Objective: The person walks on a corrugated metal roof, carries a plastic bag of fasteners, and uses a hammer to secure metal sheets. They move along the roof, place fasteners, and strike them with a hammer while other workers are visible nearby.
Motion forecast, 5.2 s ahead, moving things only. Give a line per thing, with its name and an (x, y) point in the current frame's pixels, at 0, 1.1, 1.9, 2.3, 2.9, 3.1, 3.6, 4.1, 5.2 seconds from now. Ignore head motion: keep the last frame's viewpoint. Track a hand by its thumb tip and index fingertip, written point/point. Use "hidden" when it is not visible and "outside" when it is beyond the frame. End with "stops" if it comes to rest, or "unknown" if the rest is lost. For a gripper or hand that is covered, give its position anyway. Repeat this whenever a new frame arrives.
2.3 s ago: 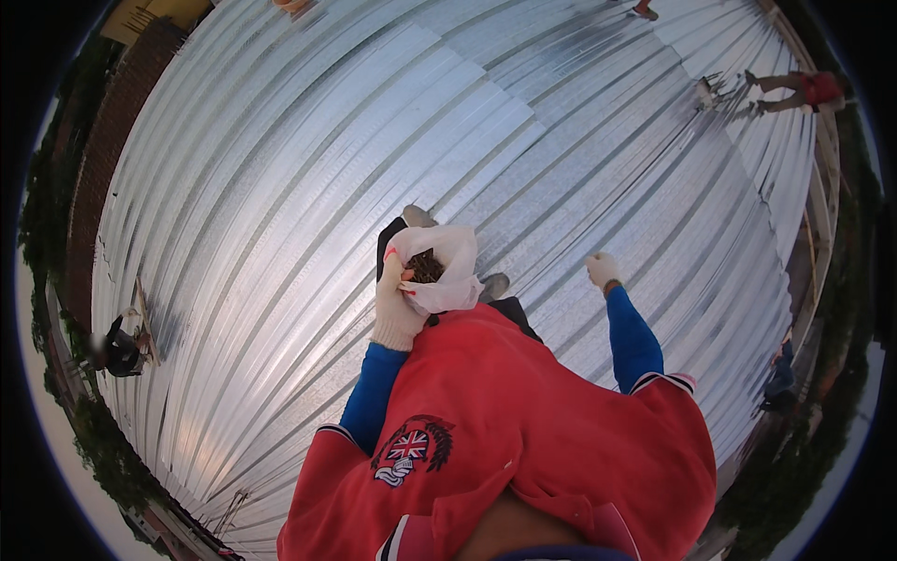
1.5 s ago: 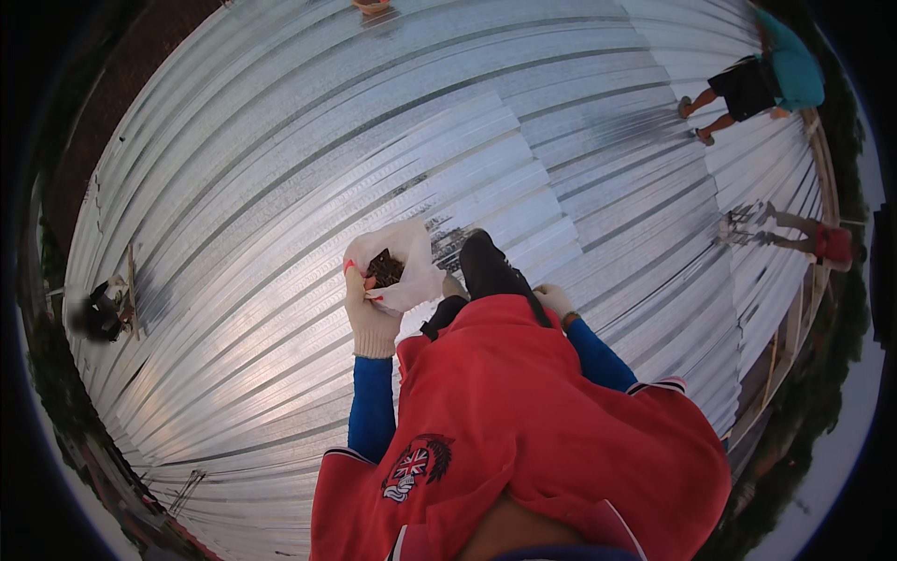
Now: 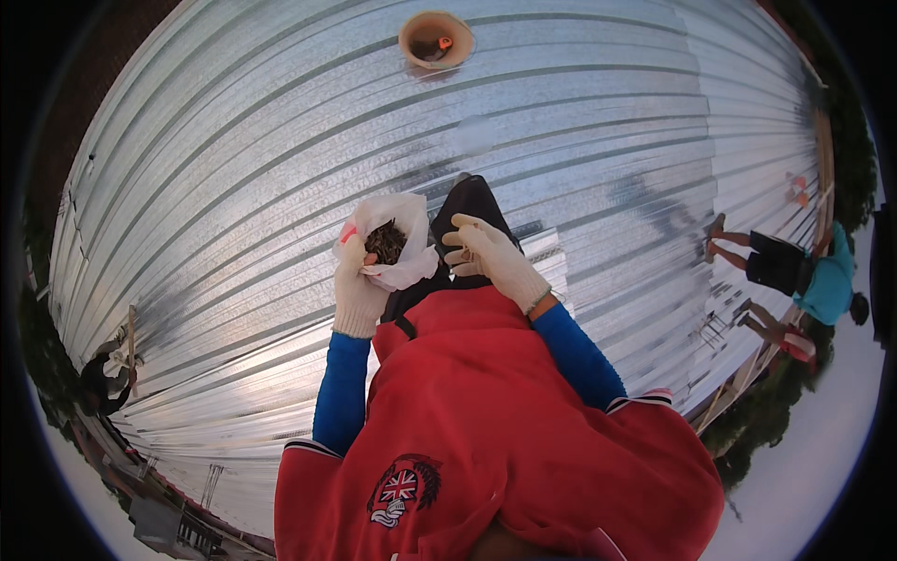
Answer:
white plastic bag of fasteners: (388, 243) (426, 83) (426, 80) (429, 75) (434, 59) (432, 54) (445, 66) (434, 60) (431, 57)
orange tape measure: (444, 43) (444, 43) (444, 43) (444, 43) (444, 43) (444, 43) (444, 43) (444, 43) (417, 54)
left hand: (350, 236)/(372, 219) (413, 72)/(418, 82) (415, 69)/(418, 77) (420, 68)/(421, 77) (436, 49)/(434, 59) (433, 44)/(432, 50) (445, 55)/(445, 64) (427, 51)/(428, 63) (421, 50)/(425, 63)
right hand: (465, 226)/(457, 220) (443, 76)/(439, 85) (447, 75)/(446, 80) (447, 72)/(444, 76) (449, 59)/(445, 63) (445, 51)/(441, 57) (462, 64)/(459, 69) (454, 56)/(450, 62) (419, 63)/(423, 61)

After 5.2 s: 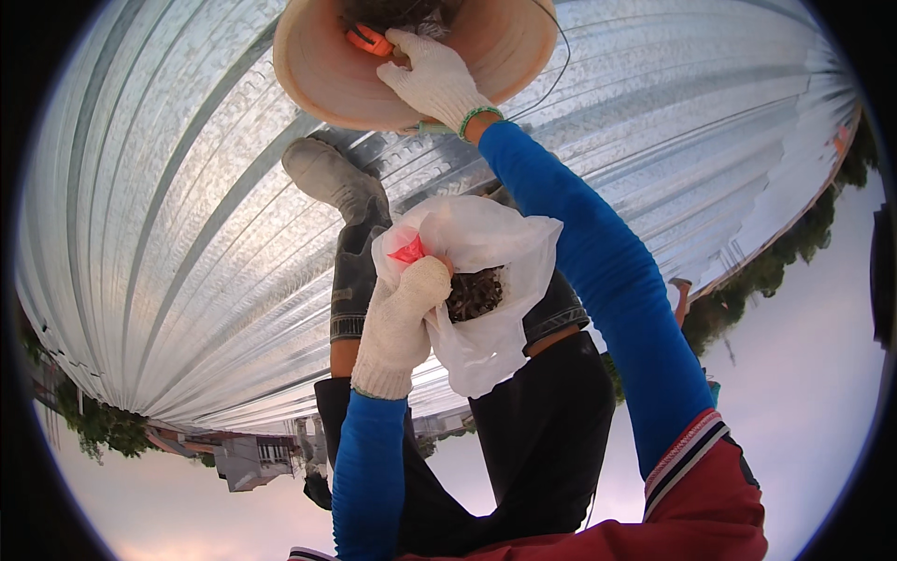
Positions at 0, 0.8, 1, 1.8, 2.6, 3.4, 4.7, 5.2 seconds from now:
white plastic bag of fasteners: (469, 285) (474, 273) (465, 273) (463, 265) (453, 270) (451, 269) (452, 275) (447, 277)
orange tape measure: (370, 41) (363, 61) (374, 59) stops
clear plastic bag of nails: (399, 13) (399, 13) (399, 13) (415, 33) (415, 32) (394, 34) hidden (407, 31)
left hand: (434, 267)/(438, 220) (443, 256)/(439, 216) (441, 262)/(436, 227) (434, 255)/(433, 217) (446, 265)/(447, 225) (462, 263)/(461, 222) (457, 276)/(455, 240) (445, 270)/(445, 239)
right hand: (384, 67)/(391, 37) (407, 87)/(382, 58) (411, 76)/(401, 55) (465, 46)/(475, 42) (442, 32)/(451, 18) (421, 32)/(429, 28) (401, 23)/(409, 25) (471, 33)/(475, 40)

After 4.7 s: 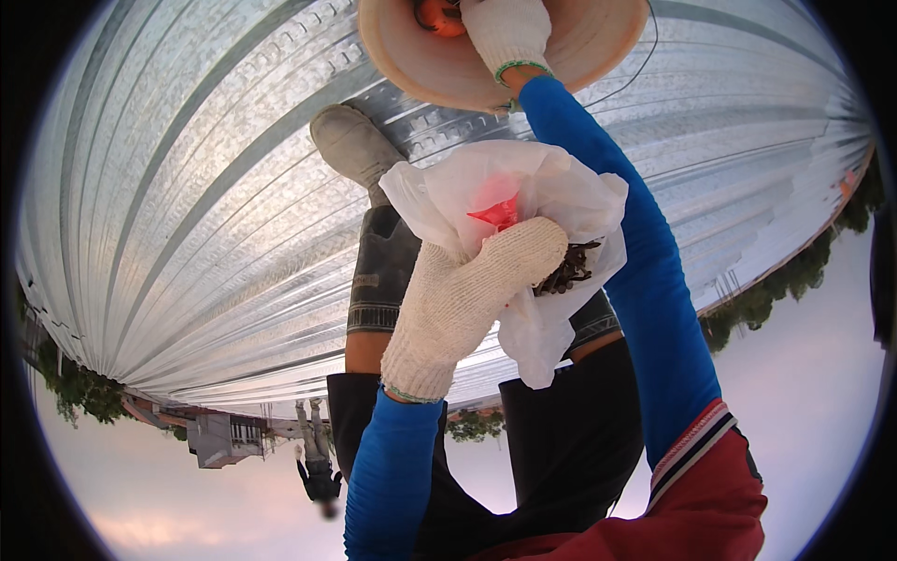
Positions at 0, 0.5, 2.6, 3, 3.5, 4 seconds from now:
white plastic bag of fasteners: (527, 245) (519, 248) (494, 296) (613, 443) (660, 485) (703, 529)
left hand: (540, 244)/(530, 208) (523, 236)/(517, 205) (472, 259)/(502, 219) (636, 432)/(640, 409) (706, 489)/(697, 445) (746, 539)/(742, 504)
right hand: outside (547, 11)/(547, 21) (551, 201)/(543, 179) (677, 356)/(617, 350) (723, 428)/(722, 404) (751, 503)/(739, 490)

